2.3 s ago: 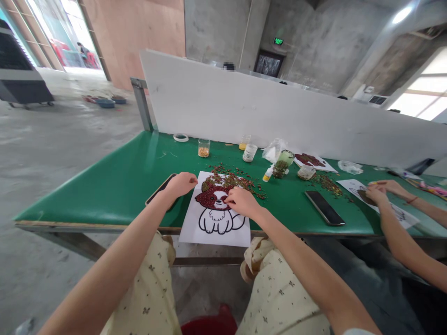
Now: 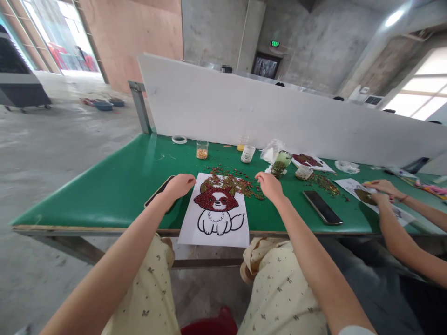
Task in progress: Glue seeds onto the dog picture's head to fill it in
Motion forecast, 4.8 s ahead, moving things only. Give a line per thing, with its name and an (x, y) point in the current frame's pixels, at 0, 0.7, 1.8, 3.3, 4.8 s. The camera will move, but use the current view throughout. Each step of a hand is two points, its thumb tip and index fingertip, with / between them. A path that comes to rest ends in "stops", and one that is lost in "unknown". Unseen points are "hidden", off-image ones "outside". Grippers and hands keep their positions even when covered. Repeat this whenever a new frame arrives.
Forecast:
right hand: (259, 178)/(254, 179) (272, 184)/(269, 186) (250, 187)/(244, 185) (239, 179)/(238, 181) (225, 200)/(226, 201)

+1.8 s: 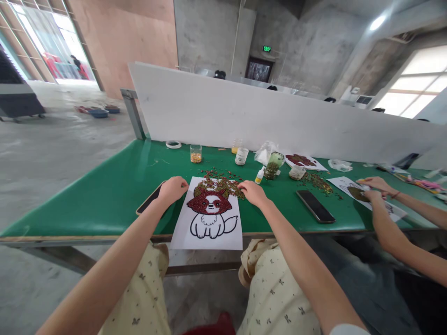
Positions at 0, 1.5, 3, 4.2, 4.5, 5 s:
right hand: (244, 190)/(238, 188) (233, 182)/(232, 184) (218, 203)/(219, 204) (218, 206)/(218, 206) (233, 187)/(231, 189) (250, 187)/(246, 184)

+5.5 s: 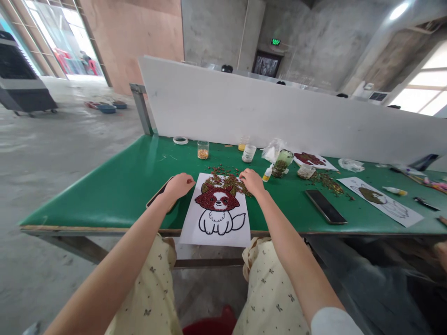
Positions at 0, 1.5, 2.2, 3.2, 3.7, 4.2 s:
right hand: (242, 178)/(240, 180) (225, 202)/(226, 204) (227, 203)/(227, 205) (227, 202)/(227, 203) (227, 203)/(228, 203) (231, 196)/(231, 197)

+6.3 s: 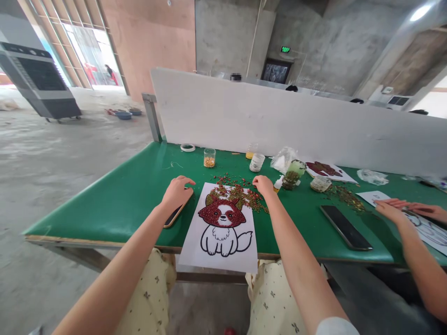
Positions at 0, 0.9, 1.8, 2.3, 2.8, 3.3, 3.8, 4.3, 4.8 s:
left hand: (189, 188)/(194, 186) (191, 192)/(198, 189) (193, 194)/(199, 192) (194, 195)/(199, 192) (194, 195)/(199, 192) (194, 195)/(199, 192) (194, 195)/(199, 192) (198, 195)/(196, 197) (196, 193)/(195, 196)
right hand: (254, 184)/(253, 186) (233, 214)/(232, 217) (234, 215)/(233, 218) (230, 219)/(230, 221) (231, 218)/(231, 220) (231, 217)/(231, 220) (246, 201)/(242, 201) (266, 194)/(260, 192) (259, 186)/(255, 184)

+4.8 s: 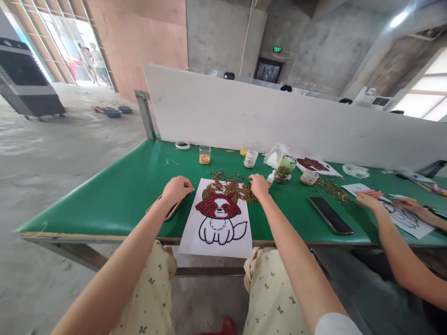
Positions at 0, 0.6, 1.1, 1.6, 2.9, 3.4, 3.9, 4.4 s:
left hand: (192, 187)/(191, 190) (187, 178)/(180, 173) (189, 180)/(183, 176) (193, 183)/(188, 180) (204, 188)/(197, 182) stops
right hand: (252, 181)/(249, 178) (243, 175)/(239, 175) (242, 176)/(239, 177) (238, 182)/(235, 182) (226, 211)/(227, 212) stops

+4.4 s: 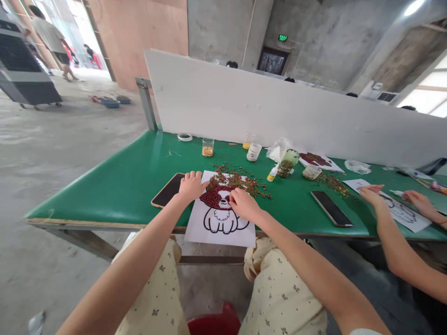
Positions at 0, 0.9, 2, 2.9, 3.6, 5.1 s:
small white glue bottle with yellow label: (272, 173) (272, 173) (272, 173) (272, 174) (271, 170) (224, 185)
right hand: (232, 201)/(232, 203) (233, 199)/(234, 199) (234, 197)/(238, 197) (270, 175)/(281, 171) (270, 171)/(272, 171) (219, 199)/(217, 176)

